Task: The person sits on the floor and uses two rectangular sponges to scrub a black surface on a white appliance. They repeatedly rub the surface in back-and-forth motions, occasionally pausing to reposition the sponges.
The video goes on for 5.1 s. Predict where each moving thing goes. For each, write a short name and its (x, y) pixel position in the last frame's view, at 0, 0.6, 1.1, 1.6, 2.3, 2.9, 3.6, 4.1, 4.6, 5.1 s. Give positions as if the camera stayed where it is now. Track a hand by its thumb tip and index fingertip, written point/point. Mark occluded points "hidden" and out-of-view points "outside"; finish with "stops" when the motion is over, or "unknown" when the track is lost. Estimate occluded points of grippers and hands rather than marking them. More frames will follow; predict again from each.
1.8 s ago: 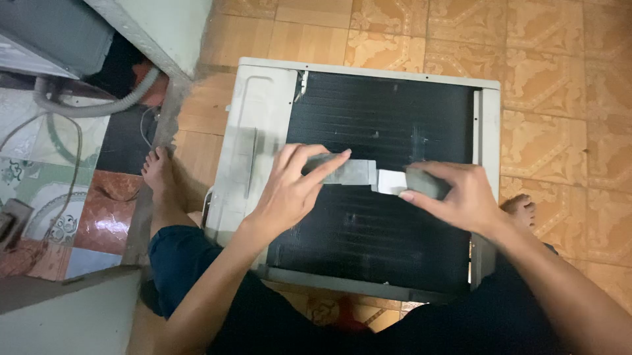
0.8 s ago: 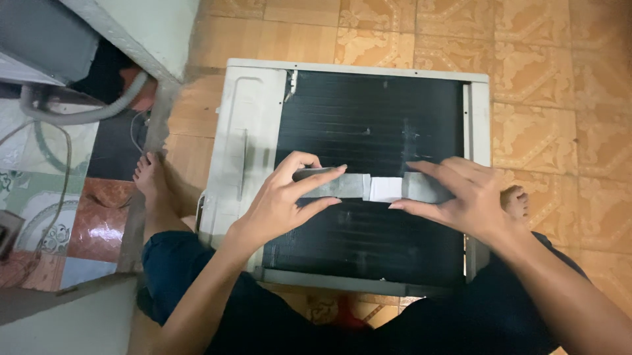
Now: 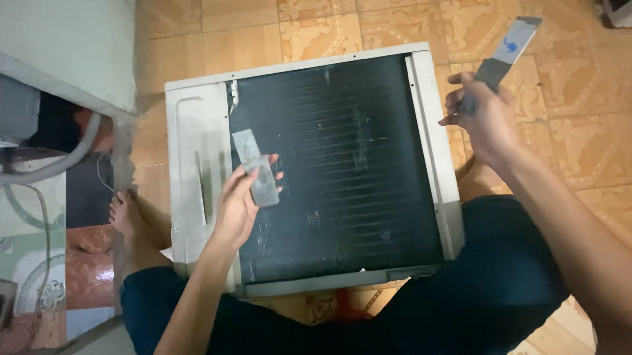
plain grey rectangular scraper: (256, 169) (268, 184) (278, 180) (327, 126) (345, 95) stops
grey rectangular scraper with white label: (499, 65) (491, 92) (466, 95) (429, 116) (420, 112) (404, 102) (390, 92) (386, 93) (366, 86) (371, 89)
left hand: (254, 171)/(264, 153) (265, 172)/(288, 154) (284, 176)/(290, 161) (340, 121)/(341, 112) (355, 98)/(357, 95) (355, 97)/(355, 94) (360, 100)/(350, 102) (356, 99)/(344, 99) (354, 102)/(347, 103) (352, 102)/(345, 104)
right hand: (467, 77)/(452, 78) (481, 91)/(480, 70) (437, 105)/(434, 113) (413, 121)/(415, 122) (406, 121)/(406, 120) (388, 104)/(400, 99) (372, 95)/(387, 92) (371, 95)/(385, 94) (365, 99)/(372, 94) (367, 107)/(377, 97)

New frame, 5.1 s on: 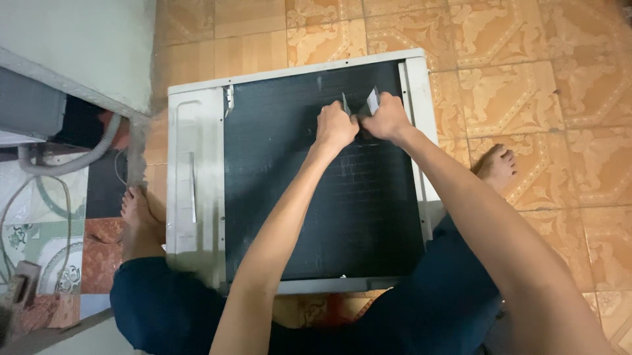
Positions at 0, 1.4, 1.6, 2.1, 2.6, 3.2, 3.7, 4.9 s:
plain grey rectangular scraper: (347, 106) (346, 114) (346, 115) (347, 114) (348, 113) (351, 116) (353, 121) (338, 108)
grey rectangular scraper with white label: (369, 104) (380, 108) (377, 110) (377, 107) (362, 105) (371, 118) (396, 113) (389, 113)
left hand: (350, 116)/(345, 117) (350, 125)/(344, 129) (349, 124)/(344, 126) (351, 125)/(343, 125) (349, 132)/(344, 127) (354, 130)/(349, 127) (353, 135)/(347, 133) (349, 109)/(338, 116)
right hand: (364, 121)/(376, 110) (367, 116)/(380, 107) (366, 118)/(380, 105) (363, 115)/(375, 110) (360, 120)/(371, 116) (364, 130)/(374, 125) (388, 121)/(395, 114) (370, 120)/(380, 115)

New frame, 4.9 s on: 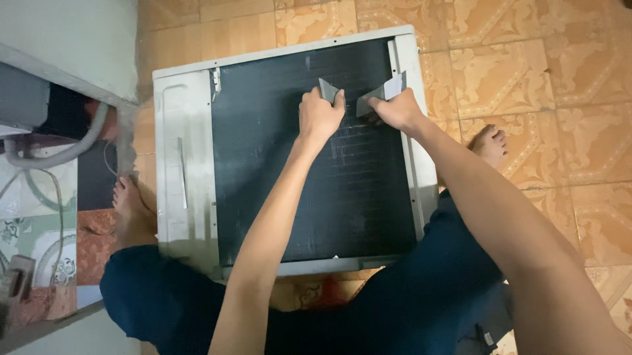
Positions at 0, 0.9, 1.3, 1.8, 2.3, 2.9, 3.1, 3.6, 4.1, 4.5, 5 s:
plain grey rectangular scraper: (329, 92) (334, 79) (336, 79) (337, 74) (335, 82) (343, 79) (339, 76) (334, 77) (338, 88) (334, 77) (331, 80)
grey rectangular scraper with white label: (381, 95) (370, 84) (371, 83) (355, 71) (383, 73) (387, 69) (385, 69) (383, 73) stops
left hand: (339, 92)/(329, 100) (338, 89)/(332, 90) (340, 90)/(332, 89) (341, 92)/(335, 92) (341, 95)/(331, 94) (342, 93)/(336, 92) (343, 89)/(331, 87) (341, 90)/(330, 90) (344, 101)/(336, 104) (339, 86)/(330, 88) (341, 89)/(329, 91)
right hand: (362, 102)/(372, 97) (354, 93)/(367, 77) (355, 93)/(367, 79) (351, 87)/(368, 78) (372, 79)/(374, 78) (375, 75)/(378, 70) (373, 75)/(376, 75) (372, 78)/(378, 76) (372, 79)/(374, 80) (361, 80)/(375, 70) (359, 80)/(372, 69)

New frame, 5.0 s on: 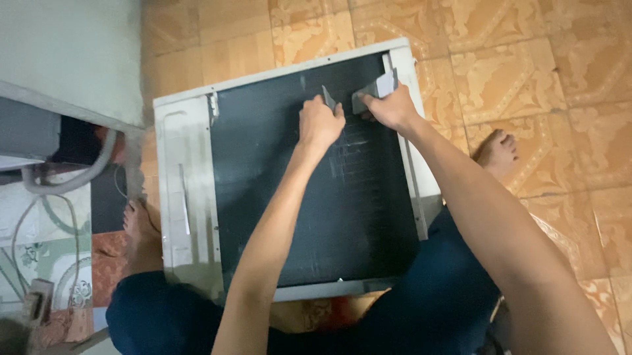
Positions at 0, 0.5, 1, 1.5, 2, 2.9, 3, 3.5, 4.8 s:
grey rectangular scraper with white label: (375, 92) (364, 100) (365, 98) (366, 100) (366, 104) (361, 103) (361, 106) (387, 89) (370, 100)
right hand: (355, 100)/(369, 87) (352, 106)/(361, 98) (348, 108)/(361, 97) (354, 109)/(363, 97) (347, 113)/(365, 99) (344, 119)/(358, 111) (350, 118)/(359, 106) (371, 101)/(382, 83) (356, 106)/(366, 92)

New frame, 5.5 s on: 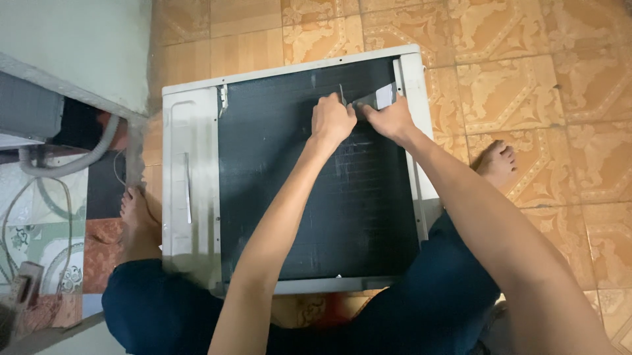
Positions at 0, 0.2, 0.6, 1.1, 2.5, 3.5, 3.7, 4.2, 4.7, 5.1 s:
plain grey rectangular scraper: (343, 97) (343, 96) (349, 97) (341, 109) (339, 108) (340, 108) (340, 109) (341, 109) (340, 107) (348, 102)
grey rectangular scraper with white label: (374, 100) (373, 99) (387, 93) (375, 99) (370, 96) (372, 96) (373, 97) (371, 98) (356, 91) (358, 93)
left hand: (346, 106)/(342, 110) (347, 106)/(341, 108) (349, 111)/(344, 112) (350, 120)/(339, 121) (348, 114)/(343, 126) (348, 115)/(341, 122) (348, 114)/(339, 121) (347, 115)/(338, 120) (349, 116)/(340, 121) (349, 121)/(345, 122)
right hand: (361, 108)/(372, 97) (364, 108)/(371, 99) (375, 98)/(386, 91) (365, 106)/(375, 94) (364, 105)/(364, 105) (363, 101)/(371, 100) (365, 101)/(372, 99) (360, 104)/(371, 104) (355, 104)/(366, 104) (358, 105)/(369, 100)

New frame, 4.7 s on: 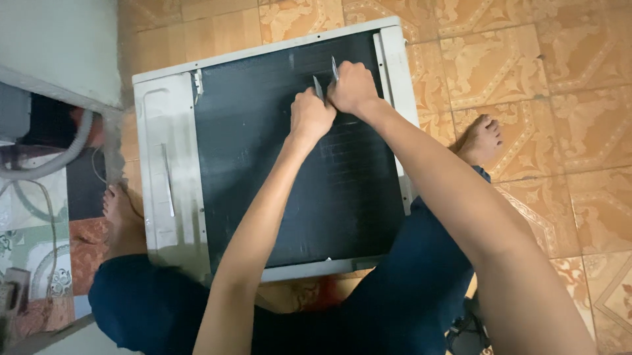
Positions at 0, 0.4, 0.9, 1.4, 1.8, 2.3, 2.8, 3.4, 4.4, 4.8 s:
plain grey rectangular scraper: (319, 90) (327, 84) (330, 83) (325, 92) (328, 97) (328, 96) (329, 98) (329, 98) (301, 110) (273, 155)
grey rectangular scraper with white label: (335, 72) (338, 75) (347, 75) (363, 79) (356, 89) (356, 90) (347, 94) (351, 100) (377, 80) (331, 127)
left hand: (328, 99)/(321, 105) (329, 104)/(326, 105) (333, 100)/(328, 103) (332, 105)/(327, 111) (333, 109)/(326, 112) (334, 108)/(324, 113) (334, 111)/(328, 115) (333, 111)/(332, 117) (312, 104)/(307, 113) (289, 149)/(278, 117)
right hand: (335, 86)/(346, 86) (338, 86)/(350, 81) (345, 91)/(349, 86) (360, 88)/(363, 79) (351, 101)/(353, 93) (351, 101)/(355, 93) (343, 105)/(356, 99) (342, 113)/(347, 116) (362, 73)/(367, 59) (344, 122)/(321, 85)

